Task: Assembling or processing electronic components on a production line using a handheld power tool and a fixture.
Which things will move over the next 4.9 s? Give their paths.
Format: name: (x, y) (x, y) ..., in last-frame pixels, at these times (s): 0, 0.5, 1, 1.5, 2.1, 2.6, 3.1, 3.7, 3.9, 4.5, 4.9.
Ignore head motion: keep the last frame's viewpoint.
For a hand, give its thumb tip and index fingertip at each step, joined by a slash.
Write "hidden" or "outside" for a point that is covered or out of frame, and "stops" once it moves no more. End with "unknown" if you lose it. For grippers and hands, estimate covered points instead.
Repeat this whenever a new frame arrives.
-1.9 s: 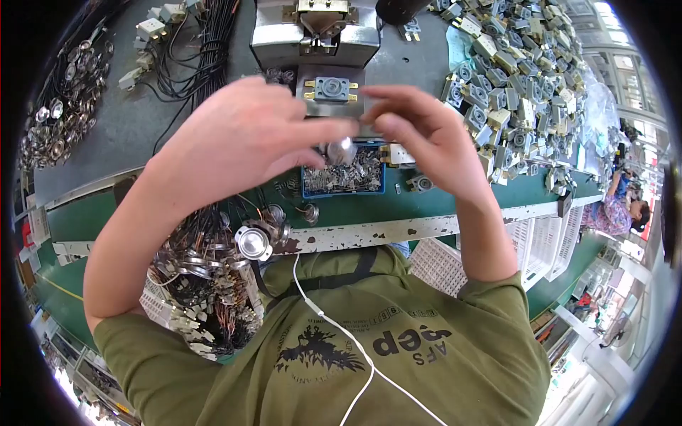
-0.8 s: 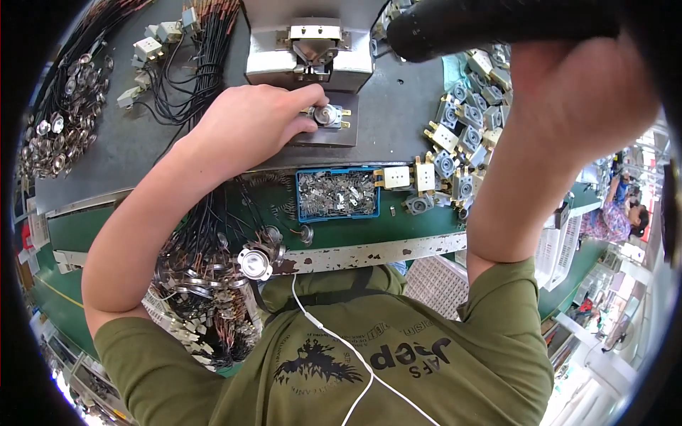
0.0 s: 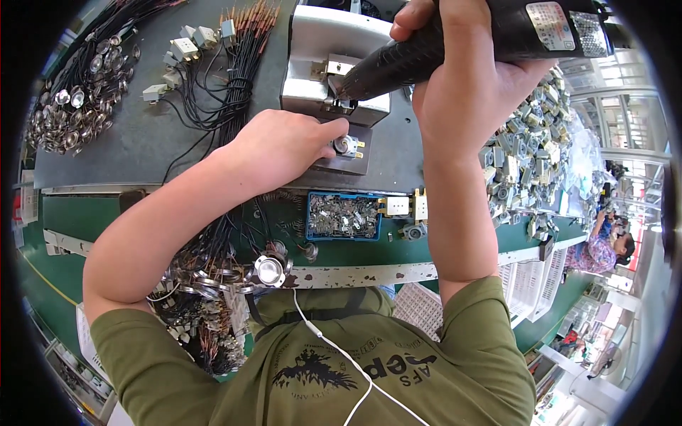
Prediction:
black electric screwdriver: (485, 37) (482, 34) (440, 54) (477, 97) (475, 90) (380, 127) (431, 118) (504, 53) (496, 43) (380, 50) (404, 93)
left hand: (328, 154)/(325, 135) (328, 156)/(326, 135) (326, 153)/(330, 133) (329, 149)/(332, 130) (327, 150)/(335, 131) (323, 147)/(332, 129) (331, 218)/(332, 217) (341, 224)/(348, 221) (341, 223)/(352, 219) (333, 185)/(343, 180) (324, 152)/(313, 144)
right hand: outside outside outside (457, 55)/(446, 49) (395, 63)/(411, 55) (383, 64)/(412, 42) (482, 73)/(496, 62) outside outside outside (394, 2)/outside

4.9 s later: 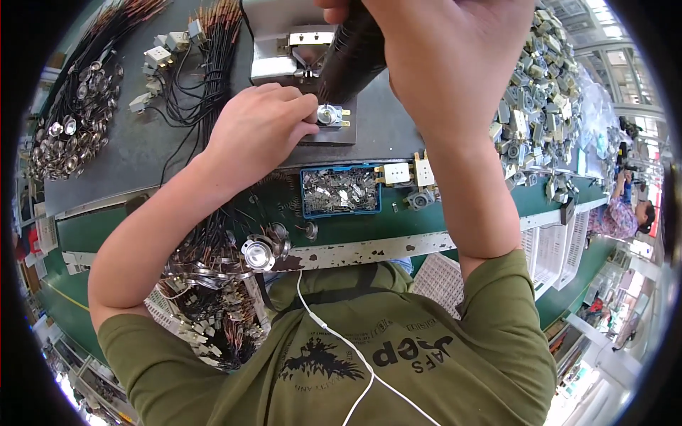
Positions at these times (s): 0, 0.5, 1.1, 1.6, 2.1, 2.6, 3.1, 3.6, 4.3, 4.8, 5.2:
black electric screwdriver: (357, 45) (355, 15) (307, 88) (342, 37) (435, 34) (411, 37) (377, 43) stops
gray switch block with brass terminals: (331, 116) (331, 116) (331, 116) (331, 116) (329, 135) (145, 57) (161, 45) stops
round metal sensor cap with black lead: (326, 115) (326, 115) (326, 115) (326, 115) (324, 131) (136, 51) hidden hidden hidden hidden hidden
gray switch block with brass terminals: hidden hidden hidden hidden hidden (468, 109) (345, 124) (327, 111) (325, 118) stops
round metal sensor cap with black lead: hidden hidden hidden hidden hidden hidden hidden hidden hidden (278, 235) (347, 236)
left hand: (310, 127)/(297, 121) (297, 133)/(298, 126) (308, 130)/(289, 116) (311, 120)/(298, 105) (308, 151)/(328, 128) (125, 57)/(117, 37) (253, 141)/(253, 130) (264, 131)/(262, 120) (211, 198)/(231, 191) (207, 199)/(218, 198) (225, 189)/(242, 178)
right hand: outside outside (219, 40)/outside (228, 55)/outside outside (466, 110)/(460, 83) (350, 136)/(336, 109) (333, 126)/(333, 98) (257, 201)/(265, 194) (255, 202)/(261, 199) (289, 188)/(283, 181)

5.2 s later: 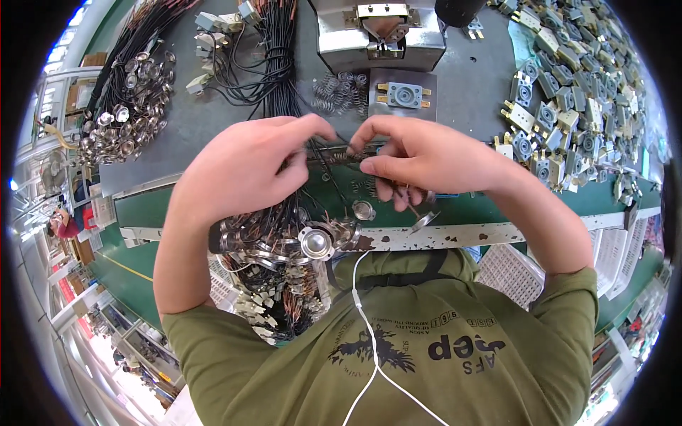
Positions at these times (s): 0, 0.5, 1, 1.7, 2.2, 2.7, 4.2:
round metal sensor cap with black lead: (424, 220) hidden hidden hidden (464, 161) (474, 141) (449, 96)
left hand: (296, 166)/(315, 155) (297, 165)/(312, 159) (354, 88)/(364, 75) (377, 85)/(379, 73) (394, 93)/(390, 83) (402, 134)/(414, 105) (379, 119)/(380, 100)
right hand: (366, 167)/(358, 158) (405, 173)/(393, 165) (437, 139)/(426, 118) (417, 111)/(408, 79) (425, 160)/(418, 128) (455, 158)/(453, 114) (436, 118)/(428, 79)

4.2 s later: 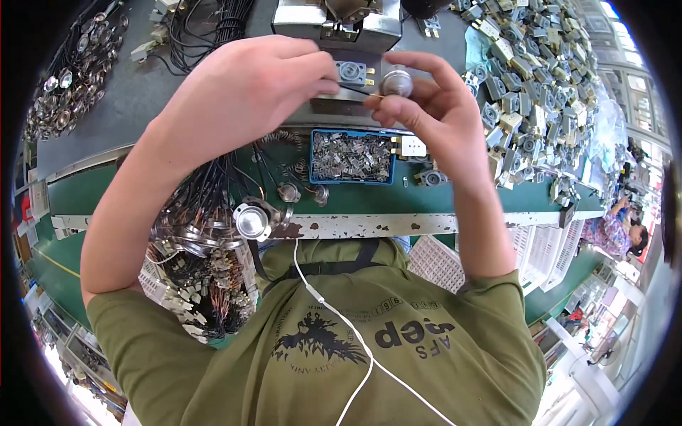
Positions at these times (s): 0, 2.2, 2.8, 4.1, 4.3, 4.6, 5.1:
black electric screwdriver: (424, 7) outside hidden (491, 1) (467, 2) (471, 7) outside
round metal sensor cap with black lead: (396, 84) (351, 79) stops
left hand: (319, 101)/(324, 81) (337, 89)/(342, 69) stops

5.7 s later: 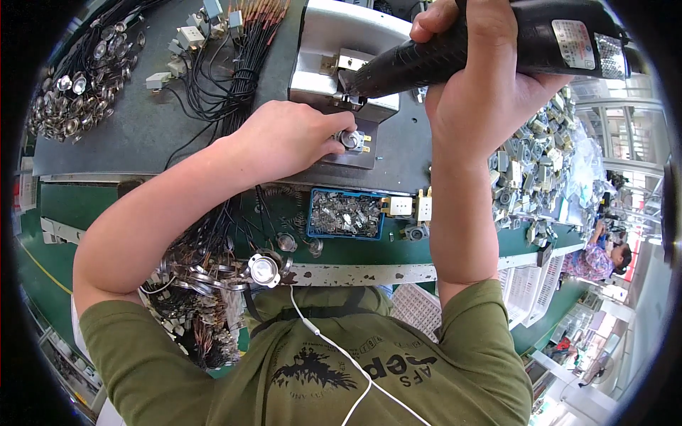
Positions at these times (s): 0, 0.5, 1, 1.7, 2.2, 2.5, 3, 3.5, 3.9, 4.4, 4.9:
black electric screwdriver: (496, 45) (483, 23) (415, 33) (500, 102) (487, 102) (479, 93) (404, 126) (435, 121) (487, 88) (503, 44) (406, 44)
left hand: (337, 150)/(339, 129) (338, 149)/(340, 129) (338, 147)/(341, 127) (338, 148)/(342, 126) (336, 147)/(340, 126) (336, 147)/(341, 126) (334, 143)/(342, 124) (336, 214)/(340, 212) (347, 227)/(347, 222) (339, 217)/(349, 214) (334, 207)/(344, 205)
right hand: (508, 3)/outside outside outside (493, 60)/(488, 43) (470, 78)/(469, 67) (427, 60)/(436, 56) (388, 57)/(433, 35) (470, 68)/(494, 62) (501, 44)/(528, 44) outside outside

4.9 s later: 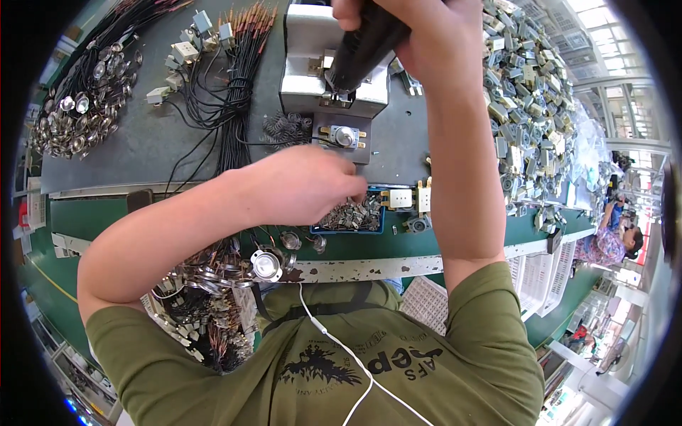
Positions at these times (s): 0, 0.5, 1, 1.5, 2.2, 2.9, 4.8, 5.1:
black electric screwdriver: (373, 37) (379, 44) (385, 49) (334, 99) (341, 110) hidden (435, 54) (435, 54)
round metal sensor cap with black lead: (344, 135) (344, 135) (344, 135) (344, 135) (344, 135) (337, 150) hidden hidden
small coil spring: hidden hidden hidden hidden hidden hidden (276, 118) (294, 109)
left hand: (334, 203)/(345, 201) (325, 145)/(316, 137) (314, 147)/(312, 138) (318, 144)/(315, 131) (325, 143)/(313, 126) (315, 164)/(335, 144) (266, 125)/(260, 116) (275, 118)/(276, 104)

